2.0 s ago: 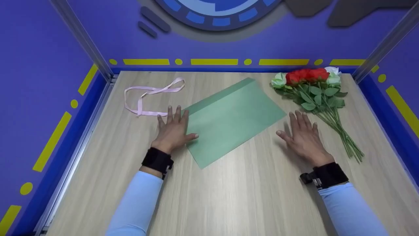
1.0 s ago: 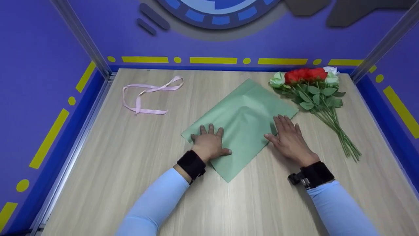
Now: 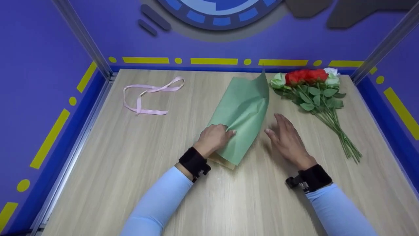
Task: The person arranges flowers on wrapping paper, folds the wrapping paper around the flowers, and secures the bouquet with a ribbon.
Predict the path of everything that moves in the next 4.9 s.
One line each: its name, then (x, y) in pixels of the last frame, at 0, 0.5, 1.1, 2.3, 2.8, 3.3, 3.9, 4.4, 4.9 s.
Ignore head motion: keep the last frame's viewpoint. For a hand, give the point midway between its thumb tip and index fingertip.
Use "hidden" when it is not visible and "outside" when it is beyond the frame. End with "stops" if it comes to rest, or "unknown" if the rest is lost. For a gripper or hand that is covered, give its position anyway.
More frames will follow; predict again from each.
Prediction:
green and cream wrapping paper: (241, 120) (250, 118) (233, 118) (230, 125) (237, 131) (238, 133) stops
left hand: (233, 133) (240, 128) (196, 117) (205, 132) (204, 135) (203, 137) (200, 135) unknown
right hand: (274, 124) (252, 141) (261, 145) (272, 137) (282, 133) (286, 139) stops

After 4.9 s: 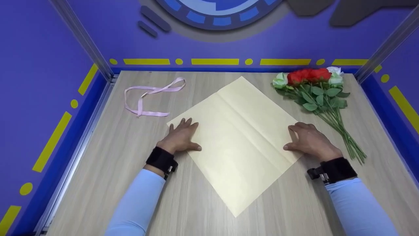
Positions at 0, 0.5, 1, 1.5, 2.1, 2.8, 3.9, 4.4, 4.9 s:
red rose: (315, 102) (315, 102) (315, 102) (315, 102) (315, 102) (319, 97) (248, 99) (242, 104) (239, 105)

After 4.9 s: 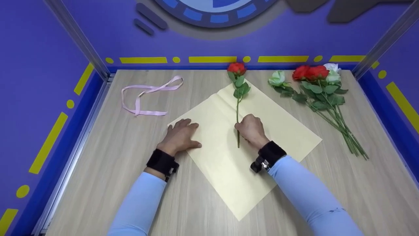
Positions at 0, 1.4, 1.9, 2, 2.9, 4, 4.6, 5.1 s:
pale green rose: (306, 104) (306, 104) (306, 104) (306, 104) (308, 104) (259, 98) (247, 104) (247, 104)
right hand: (242, 130) (242, 129) (293, 118) (309, 120) (325, 124) (259, 114) (246, 122) (246, 123)

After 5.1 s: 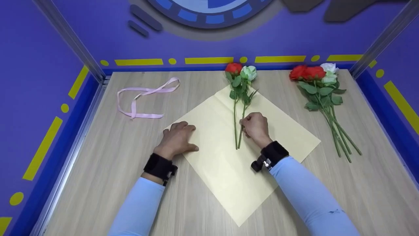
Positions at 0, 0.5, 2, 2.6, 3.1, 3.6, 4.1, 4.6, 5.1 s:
red rose: (322, 105) (322, 105) (322, 106) (302, 95) (258, 100) (246, 99) (241, 101) (235, 104) (236, 108)
right hand: (244, 125) (248, 122) (329, 121) (300, 106) (258, 111) (246, 107) (242, 109) (240, 112) (252, 133)

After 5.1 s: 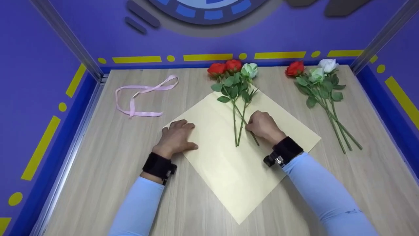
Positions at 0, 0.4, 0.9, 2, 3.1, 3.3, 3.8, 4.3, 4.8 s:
red rose: (236, 105) (237, 94) (239, 99) stops
pale green rose: (327, 109) (327, 109) (327, 109) (327, 109) (326, 108) (327, 106) (277, 91) (235, 99) (232, 103)
right hand: (252, 130) (244, 124) (242, 122) (256, 119) (334, 126) (334, 123) (281, 112) (241, 115) (239, 116)

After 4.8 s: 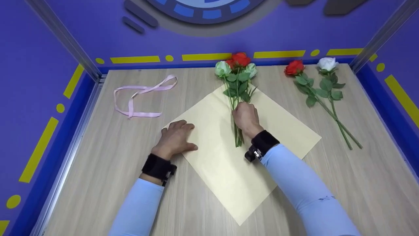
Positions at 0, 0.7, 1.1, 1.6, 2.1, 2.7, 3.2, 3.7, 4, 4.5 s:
red rose: (319, 102) (319, 102) (319, 102) (319, 102) (319, 102) (320, 101) (316, 99) (274, 94) (256, 102) (252, 103)
right hand: (239, 116) (237, 118) (237, 117) (259, 111) (310, 116) (332, 119) (331, 114) (276, 110) (257, 114) (253, 119)

